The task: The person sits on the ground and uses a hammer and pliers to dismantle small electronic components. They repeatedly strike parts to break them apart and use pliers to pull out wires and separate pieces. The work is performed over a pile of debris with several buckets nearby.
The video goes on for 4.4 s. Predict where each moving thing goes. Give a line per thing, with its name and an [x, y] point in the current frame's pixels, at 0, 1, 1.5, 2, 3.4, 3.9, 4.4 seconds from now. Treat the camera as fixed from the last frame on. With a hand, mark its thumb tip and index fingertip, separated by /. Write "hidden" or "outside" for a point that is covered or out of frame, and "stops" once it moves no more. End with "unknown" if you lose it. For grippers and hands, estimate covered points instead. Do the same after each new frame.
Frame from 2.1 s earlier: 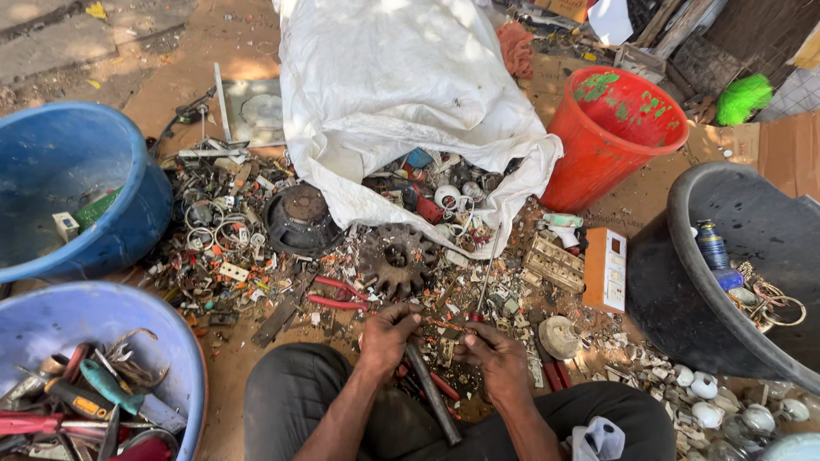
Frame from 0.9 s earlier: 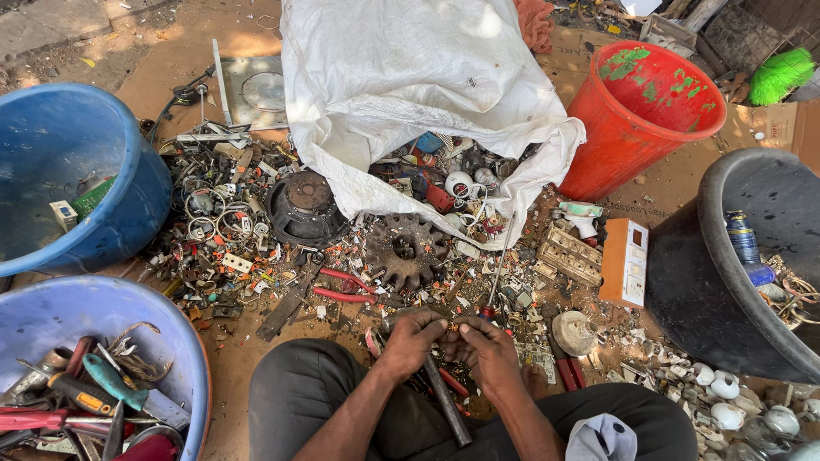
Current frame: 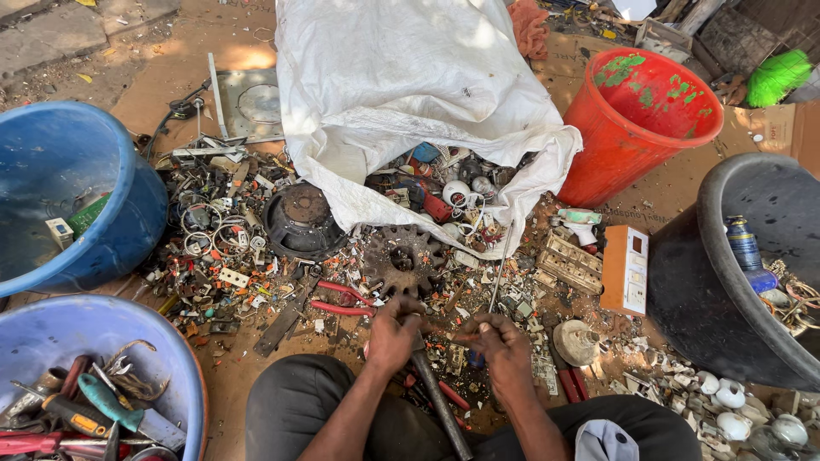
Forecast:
small component with copper wire: [425, 323] [448, 330] [438, 325] [432, 318] [451, 328] stops
left hand: [415, 320]/[422, 315] [440, 328]/[446, 323] [433, 321]/[434, 323] [428, 314]/[431, 323] [446, 326]/[446, 327] [442, 326]/[443, 324] [442, 327]/[446, 318]
right hand: [484, 326]/[474, 321] [458, 330]/[452, 326] [450, 336]/[446, 321] [447, 340]/[445, 326] [456, 328]/[450, 323] stops

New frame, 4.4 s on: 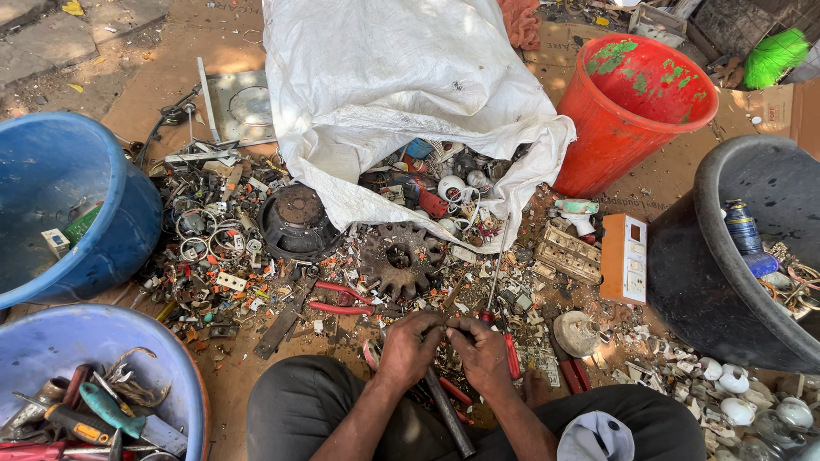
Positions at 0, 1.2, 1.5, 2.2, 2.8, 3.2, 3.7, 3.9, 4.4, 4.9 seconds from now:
small component with copper wire: [445, 328] [438, 332] [438, 332] [441, 332] [427, 319] [448, 327] [446, 325] [451, 330] [456, 333] [451, 327]
left hand: [438, 328]/[441, 319] [431, 330]/[434, 336] [431, 331]/[434, 336] [433, 324]/[430, 323] [428, 318]/[431, 320] [441, 332]/[441, 331] [432, 331]/[443, 323] [440, 336]/[448, 333] [443, 341]/[445, 347] [441, 331]/[441, 327]

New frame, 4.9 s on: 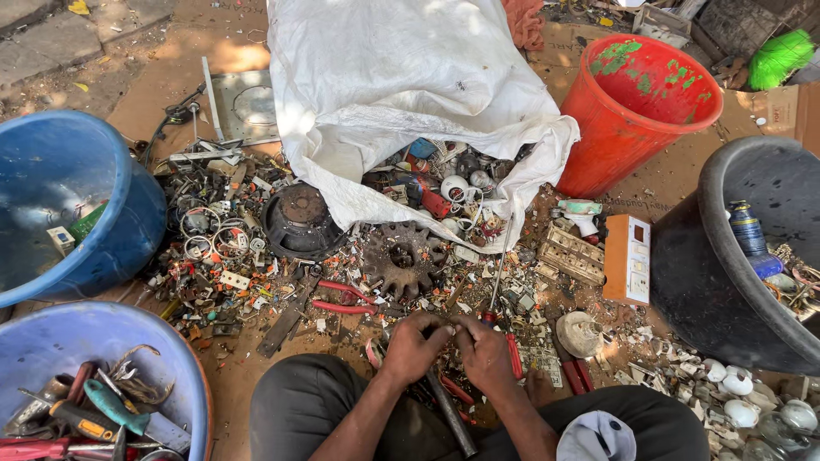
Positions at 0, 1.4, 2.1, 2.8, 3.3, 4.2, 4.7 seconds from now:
left hand: [443, 330]/[443, 326] [443, 322]/[451, 324] [435, 320]/[442, 320] [436, 318]/[440, 311] [435, 319]/[435, 306] [447, 332]/[448, 316] [442, 322]/[441, 304]
right hand: [460, 329]/[454, 319] [499, 310]/[497, 305] [450, 333]/[450, 320] [459, 327]/[459, 323] [451, 332]/[443, 333] [456, 333]/[449, 330] [466, 321]/[457, 319]

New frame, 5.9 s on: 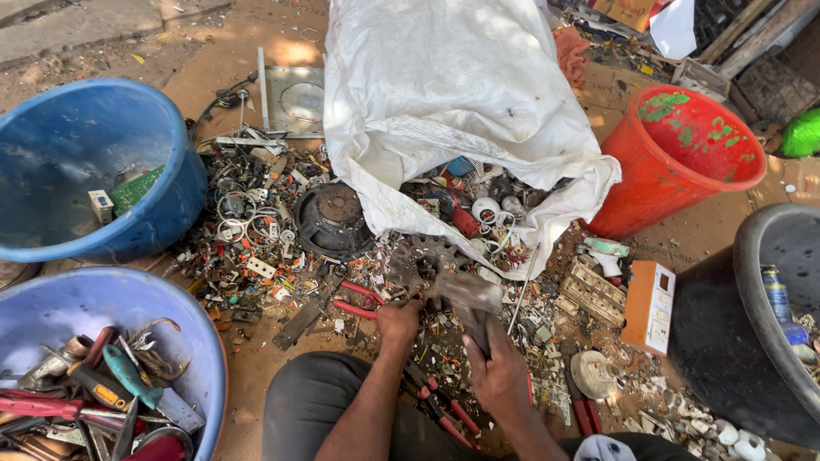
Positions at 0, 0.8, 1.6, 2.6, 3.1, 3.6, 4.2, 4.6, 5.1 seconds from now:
metal hammer with dark handle: [477, 327] [450, 309] [449, 314] [464, 309] [473, 298] [468, 314] [469, 353] [484, 393] [484, 393]
small component with copper wire: [413, 295] [411, 296] [405, 296] [407, 299] [410, 297] [409, 297] [420, 307] [454, 360] [414, 338]
left hand: [419, 301]/[413, 302] [420, 301]/[410, 302] [412, 301]/[403, 304] [414, 310]/[407, 311] [417, 312]/[408, 308] [418, 307]/[407, 313] [427, 313]/[428, 315] [457, 365]/[455, 362] [405, 321]/[416, 328]
right hand: [466, 339]/[481, 313] [450, 317]/[457, 289] [452, 314]/[458, 285] [450, 310]/[464, 284] [462, 307]/[481, 279] [454, 316]/[465, 292] [459, 348]/[462, 351] [492, 356]/[487, 360] [458, 441]/outside

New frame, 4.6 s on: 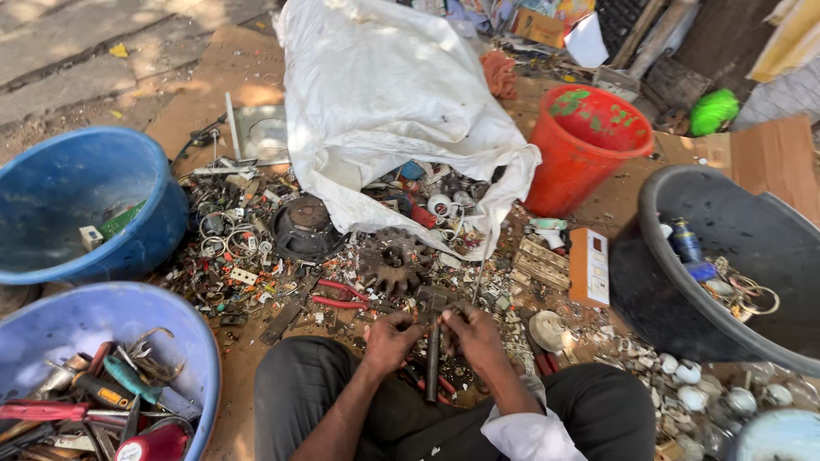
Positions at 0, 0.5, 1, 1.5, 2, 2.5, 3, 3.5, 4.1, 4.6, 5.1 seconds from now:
small component with copper wire: [416, 324] [381, 311] [375, 313] [427, 343] [434, 342] [440, 341] [435, 347] [419, 332] [427, 333] [422, 335] [396, 323]
left hand: [419, 327]/[418, 327] [371, 297]/[381, 302] [368, 306]/[376, 310] [425, 338]/[416, 329] [431, 337]/[419, 329] [431, 346]/[428, 337] [433, 349]/[435, 356] [415, 329]/[419, 327] [420, 335]/[422, 322] [418, 327]/[425, 334] [390, 310]/[399, 317]
right hand: [447, 314]/[444, 319] [422, 385]/[428, 405] [428, 349]/[435, 320] [428, 351]/[432, 336] [455, 333]/[449, 329] [457, 336]/[453, 330] [452, 344]/[448, 339] [438, 343]/[440, 333] [444, 336]/[441, 328] [434, 334]/[431, 327] [427, 343]/[429, 337]

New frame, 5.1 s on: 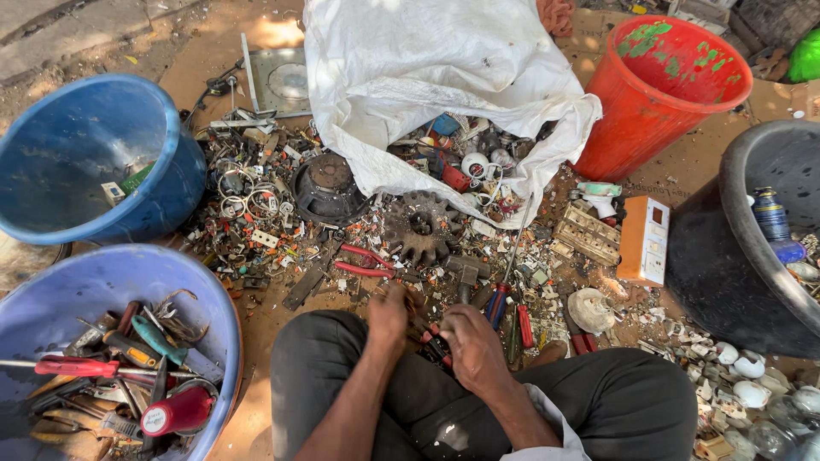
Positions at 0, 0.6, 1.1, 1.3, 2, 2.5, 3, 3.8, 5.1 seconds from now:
metal hammer with dark handle: [464, 302] [464, 302] [464, 302] [464, 302] [464, 302] [457, 307] [429, 269] [440, 265] [457, 315]
small component with copper wire: [413, 305] [449, 304] [449, 310] [452, 313] [410, 266] [407, 258] [401, 255] [400, 257] [405, 253]
left hand: [407, 290]/[416, 297] [442, 310]/[439, 300] [442, 319]/[438, 315] [447, 318]/[442, 320] [418, 275]/[410, 264] [408, 261]/[384, 261] [406, 258]/[395, 261] [406, 261]/[393, 263] [411, 252]/[406, 247]
right hand: [445, 329]/[448, 324] [457, 308]/[453, 305] [454, 314]/[453, 313] [460, 312]/[455, 312] [460, 305]/[467, 299] [444, 310]/[450, 315] [438, 300]/[450, 265] [437, 286]/[452, 255] [448, 326]/[451, 326]

